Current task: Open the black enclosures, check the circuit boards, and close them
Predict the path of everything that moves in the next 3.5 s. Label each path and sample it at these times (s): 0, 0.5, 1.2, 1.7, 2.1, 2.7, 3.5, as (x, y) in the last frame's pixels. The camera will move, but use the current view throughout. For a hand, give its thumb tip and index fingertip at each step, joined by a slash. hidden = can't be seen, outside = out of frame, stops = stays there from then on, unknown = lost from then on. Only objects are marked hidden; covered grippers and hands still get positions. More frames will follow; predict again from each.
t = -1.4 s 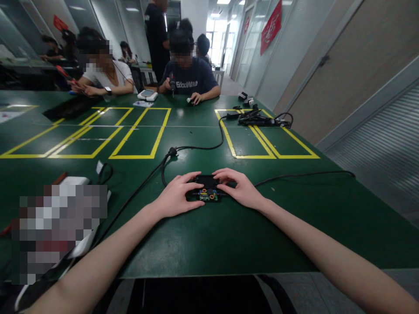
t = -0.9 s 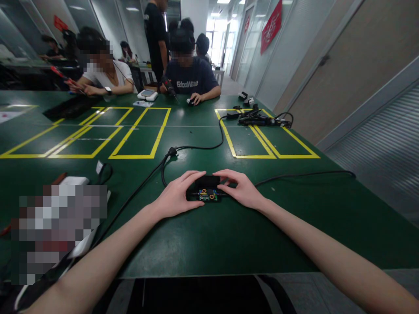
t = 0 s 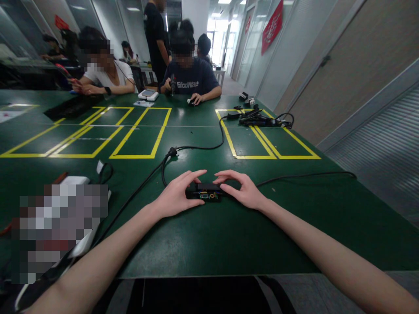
left hand: (201, 202)/(206, 171) (203, 198)/(207, 179) (207, 198)/(211, 187) (208, 198)/(211, 189) (207, 199)/(211, 187) (208, 200)/(212, 182) (209, 196)/(209, 187)
right hand: (220, 186)/(214, 178) (215, 199)/(212, 189) (213, 197)/(211, 192) (213, 197)/(209, 190) (214, 196)/(211, 192) (214, 199)/(213, 192) (214, 197)/(208, 185)

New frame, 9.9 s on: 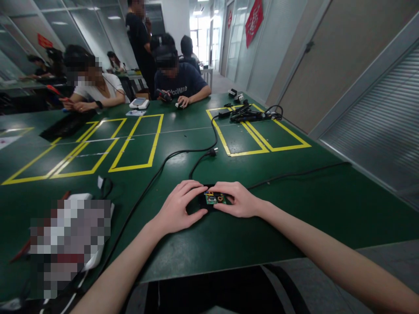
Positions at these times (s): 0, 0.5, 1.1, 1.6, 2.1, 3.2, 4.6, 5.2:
green circuit board with black cables: (215, 198) (214, 198) (213, 197) (211, 194) (211, 195) (209, 193) (209, 193) (207, 190)
left hand: (204, 208)/(208, 190) (201, 200)/(205, 195) (203, 209)/(205, 190) (198, 195)/(202, 195) (197, 196)/(201, 195) (196, 194)/(202, 189) (195, 192)/(197, 182) (195, 189)/(196, 189)
right hand: (213, 206)/(206, 195) (213, 207)/(205, 195) (212, 204)/(205, 192) (215, 202)/(205, 188) (214, 208)/(205, 185) (215, 199)/(207, 188) (221, 201)/(211, 186) (224, 188)/(226, 189)

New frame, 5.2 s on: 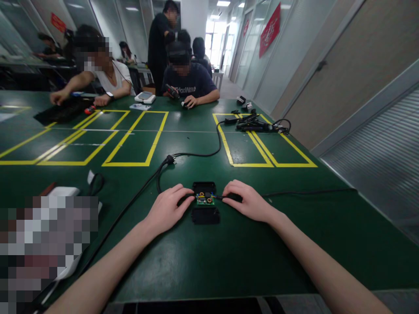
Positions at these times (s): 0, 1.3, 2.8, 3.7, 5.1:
green circuit board with black cables: (205, 199) (206, 211) stops
black enclosure top cover: (204, 187) (204, 187) (205, 188) (207, 193) (207, 198)
left hand: (192, 197)/(193, 196) (189, 211)/(188, 214) (195, 207)/(196, 192) (195, 217)/(201, 200) (196, 216)/(202, 195)
right hand: (223, 199)/(225, 201) (224, 210)/(223, 211) (220, 197)/(215, 192) (219, 199)/(211, 188) (218, 202)/(212, 199)

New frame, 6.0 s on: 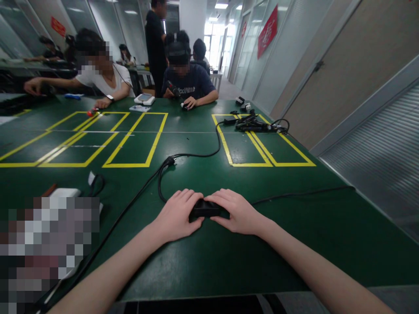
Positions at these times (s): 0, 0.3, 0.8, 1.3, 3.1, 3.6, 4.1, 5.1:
black enclosure top cover: (206, 207) (207, 207) (208, 206) (208, 208) (267, 146) (297, 156) (300, 157) hidden
black enclosure bottom shell: (206, 214) (207, 213) (208, 213) (208, 214) (262, 152) (296, 160) (305, 163) (291, 170)
left hand: (199, 215)/(203, 202) (200, 212)/(203, 204) (205, 214)/(204, 205) (205, 215)/(206, 204) (201, 209)/(212, 198) (207, 219)/(211, 217) stops
right hand: (211, 216)/(203, 203) (210, 215)/(203, 203) (209, 215)/(207, 205) (209, 216)/(206, 205) (268, 151)/(280, 154) (290, 159)/(301, 160) (295, 162)/(306, 161) (297, 165)/(304, 161)

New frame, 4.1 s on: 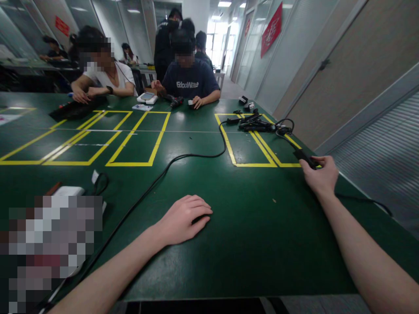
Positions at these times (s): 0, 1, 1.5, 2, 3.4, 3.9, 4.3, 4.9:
green circuit board with black cables: hidden (297, 166) (287, 167) (277, 167) (205, 219) (206, 214) (205, 213) (205, 208)
black enclosure top cover: (305, 158) hidden hidden hidden hidden (203, 196) stops
black enclosure bottom shell: (311, 164) (296, 171) (282, 170) (269, 170) (206, 228) stops
left hand: (210, 218)/(213, 217) (209, 219)/(212, 218) (209, 219)/(213, 219) (209, 220)/(213, 219) (204, 224)/(212, 199) (199, 210)/(200, 206) (199, 209)/(198, 208) (198, 202)/(198, 202)

